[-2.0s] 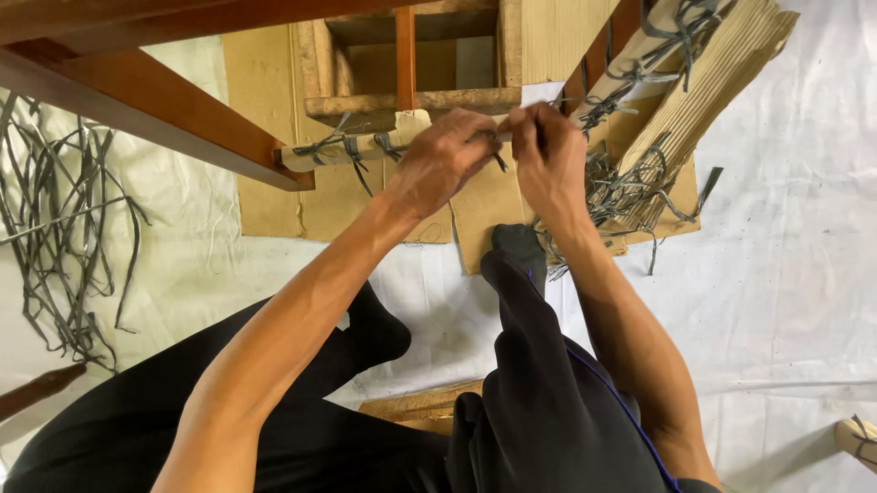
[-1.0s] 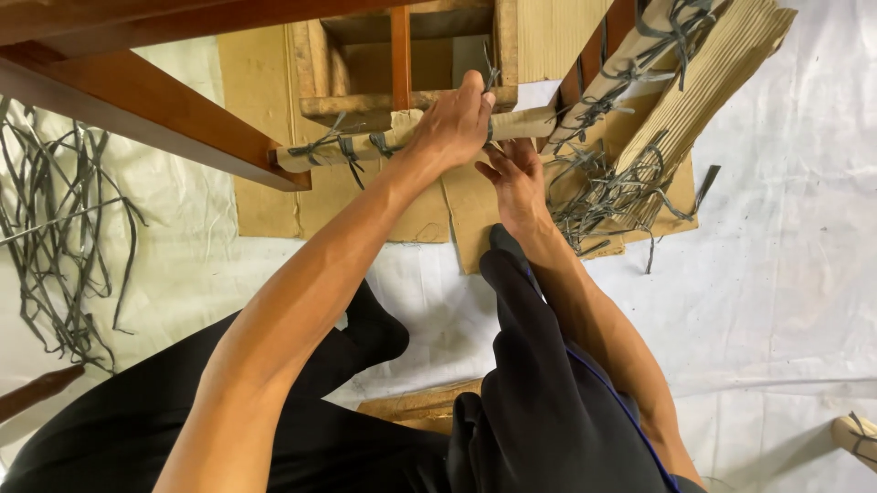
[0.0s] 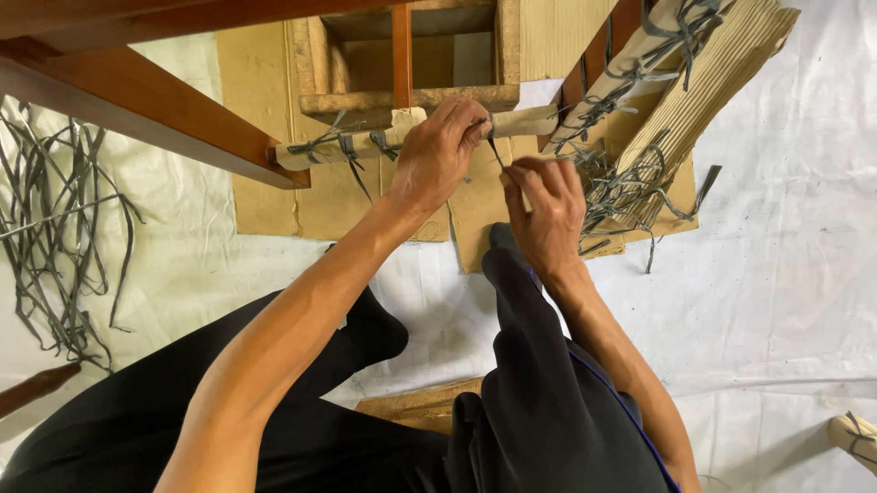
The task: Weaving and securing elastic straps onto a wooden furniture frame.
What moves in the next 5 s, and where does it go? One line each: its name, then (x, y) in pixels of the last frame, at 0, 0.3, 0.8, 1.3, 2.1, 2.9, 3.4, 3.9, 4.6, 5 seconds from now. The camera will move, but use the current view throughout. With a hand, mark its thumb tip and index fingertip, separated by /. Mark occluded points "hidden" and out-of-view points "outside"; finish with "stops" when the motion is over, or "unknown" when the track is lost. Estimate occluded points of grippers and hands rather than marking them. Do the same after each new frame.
short dark grey strap: (492, 140) (488, 135) (490, 129) (511, 134) (496, 132) (494, 137) (491, 136) stops
left hand: (490, 126)/(483, 124) (481, 126)/(478, 130) (489, 80)/(477, 88) (525, 124)/(508, 124) (512, 99)/(488, 125) (492, 127)/(498, 120) (497, 130)/(492, 126) (489, 142)/(485, 136) (491, 127)/(482, 127) (470, 106)/(493, 110)
right hand: (504, 171)/(507, 170) (500, 123)/(497, 128) (506, 149)/(514, 151) (502, 131)/(495, 138) (498, 131)/(503, 126) (513, 145)/(516, 150) (488, 137)/(494, 135) (503, 124)/(498, 130) (497, 123)/(492, 134) (497, 131)/(496, 138)

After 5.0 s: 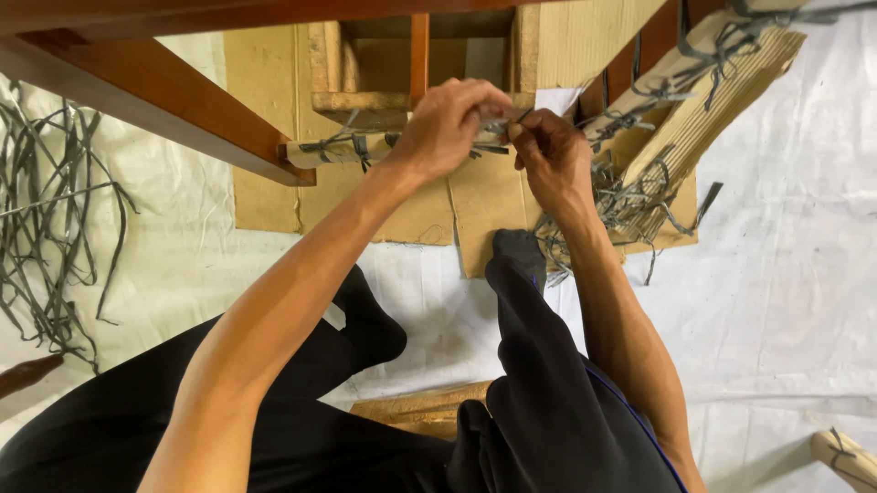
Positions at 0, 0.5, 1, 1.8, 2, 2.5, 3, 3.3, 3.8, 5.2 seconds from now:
short dark grey strap: (503, 133) (495, 141) (501, 137) (506, 154) (508, 154) (507, 154) (503, 149) (507, 142) (507, 138) (520, 155)
left hand: (486, 106)/(511, 111) (501, 142)/(510, 121) (512, 141)/(505, 118) (518, 137)/(524, 142) (520, 139)/(518, 136) (514, 138)/(517, 142) (506, 139)/(504, 135) (501, 134)/(502, 132) (499, 126)/(505, 126) (443, 301)/(452, 295)
right hand: (512, 133)/(511, 140) (512, 148)/(516, 143) (508, 138)/(518, 145) (517, 146)/(523, 151) (518, 150)/(519, 150) (522, 149)/(524, 148) (511, 149)/(510, 150) (514, 156)/(516, 155) (522, 155)/(526, 159) (664, 253)/(669, 246)

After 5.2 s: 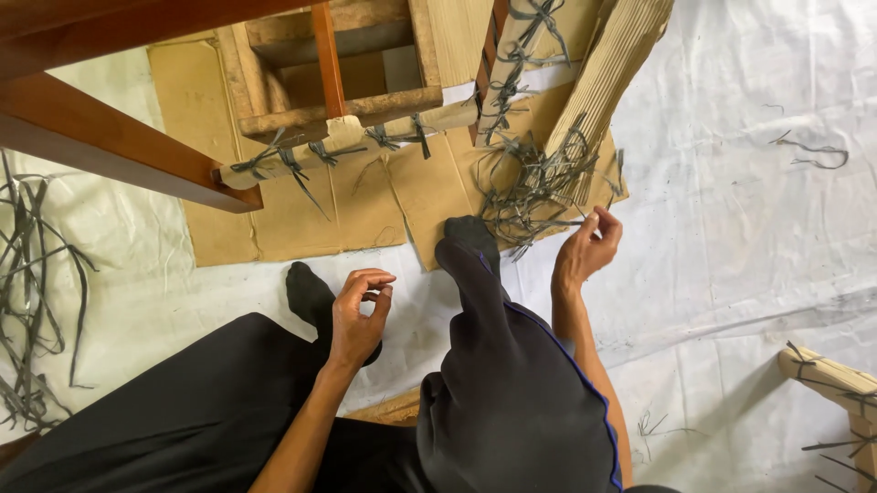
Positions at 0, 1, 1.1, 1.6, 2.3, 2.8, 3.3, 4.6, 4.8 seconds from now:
short dark grey strap: (570, 220) (438, 176) (431, 168) (410, 167) (479, 204) (468, 139) (453, 136) (456, 78) (456, 83)
left hand: (388, 288)/(395, 280) (449, 207)/(451, 151) (443, 212)/(446, 166) (368, 170)/(372, 162) (361, 112)/(365, 92) (470, 88)/(463, 97) (468, 84)/(448, 109) (462, 79)/(455, 93) (440, 83)/(443, 90)
right hand: (592, 215)/(595, 208) (430, 190)/(437, 169) (450, 180)/(456, 157) (449, 179)/(465, 189) (505, 220)/(519, 223) (474, 161)/(466, 162) (459, 121)/(459, 122) (477, 36)/(450, 49) outside/(444, 13)

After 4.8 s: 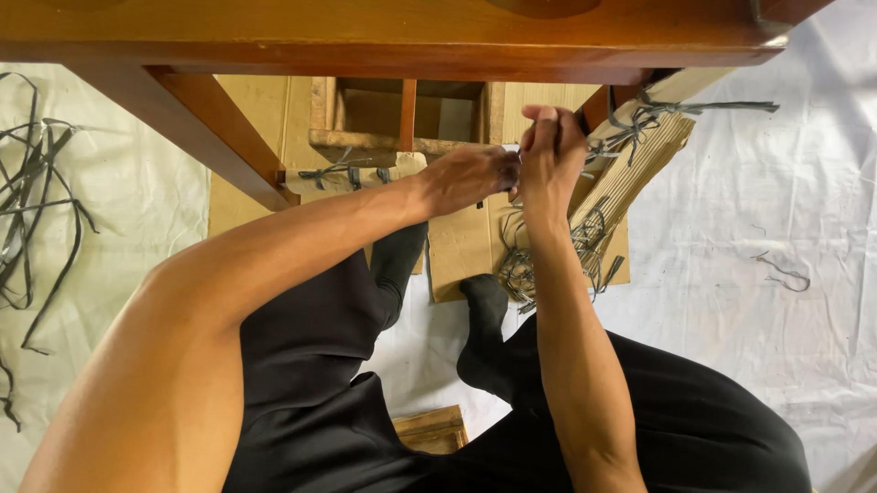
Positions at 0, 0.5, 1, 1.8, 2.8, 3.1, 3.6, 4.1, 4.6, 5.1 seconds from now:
short dark grey strap: (515, 167) (503, 178) (495, 183) (499, 176) (498, 180) (504, 179) (520, 185) (520, 173) (504, 179) (522, 184)
left hand: (498, 161)/(497, 166) (518, 154)/(500, 172) (514, 157)/(495, 174) (513, 145)/(506, 162) (509, 106)/(511, 118) (535, 157)/(527, 155) (510, 202)/(502, 199) (528, 178)/(513, 171) (502, 138)/(502, 152) (522, 173)/(492, 179)
right hand: (547, 109)/(522, 113) (499, 208)/(498, 197) (499, 188)/(503, 187) (509, 201)/(498, 191) (500, 202)/(496, 203) (512, 201)/(510, 184) (517, 182)/(509, 182) (513, 185)/(495, 182) (510, 184)/(498, 182) (514, 185)/(517, 188)

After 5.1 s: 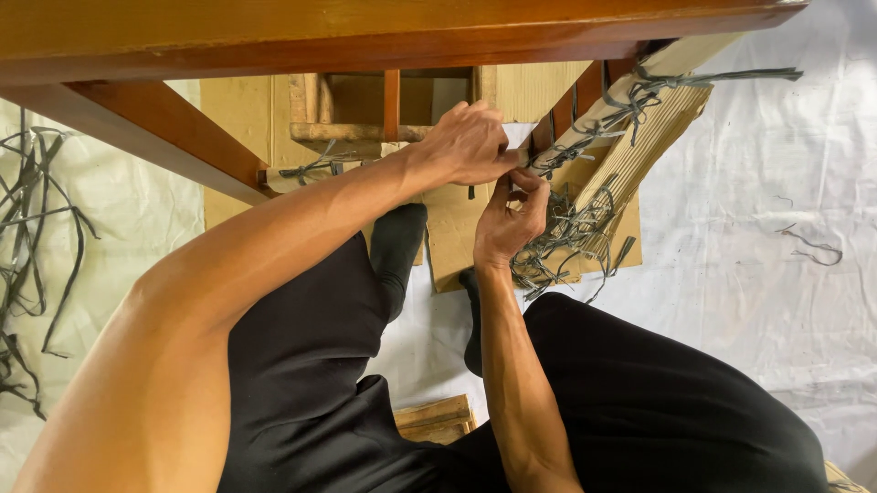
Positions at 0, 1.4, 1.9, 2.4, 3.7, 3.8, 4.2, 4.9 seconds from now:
short dark grey strap: (518, 167) (505, 187) (505, 187) (500, 173) (492, 168) stops
left hand: (518, 155)/(487, 162) (509, 179)/(498, 182) (492, 161)/(500, 148) (486, 162)/(494, 153) (479, 162)/(491, 155) (479, 162)/(491, 155) (480, 162)/(490, 155) (487, 170)/(490, 154)
right hand: (509, 169)/(512, 173) (497, 186)/(491, 182) (497, 178)/(500, 175) (504, 174)/(501, 178) (480, 177)/(486, 179) stops

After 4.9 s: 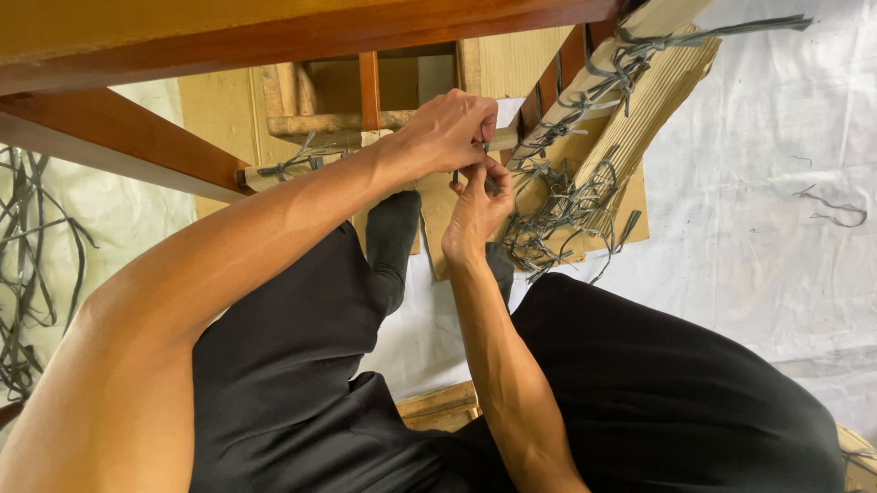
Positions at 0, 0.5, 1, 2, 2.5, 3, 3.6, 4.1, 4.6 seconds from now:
short dark grey strap: (485, 152) (486, 152) (484, 152) (480, 156) (481, 154) (480, 147) (487, 188) stops
left hand: (479, 155)/(480, 137) (477, 157)/(479, 139) (469, 151)/(478, 139) (479, 134)/(482, 141) (483, 132)/(482, 133) (490, 115)/(484, 113) (350, 388)/(351, 358) outside outside
right hand: (479, 161)/(478, 164) (487, 163)/(492, 160) (491, 159)/(497, 160) (478, 163)/(483, 155) (476, 164)/(475, 165) (474, 170)/(473, 175) (391, 255)/(390, 243) (613, 435)/(613, 434) outside

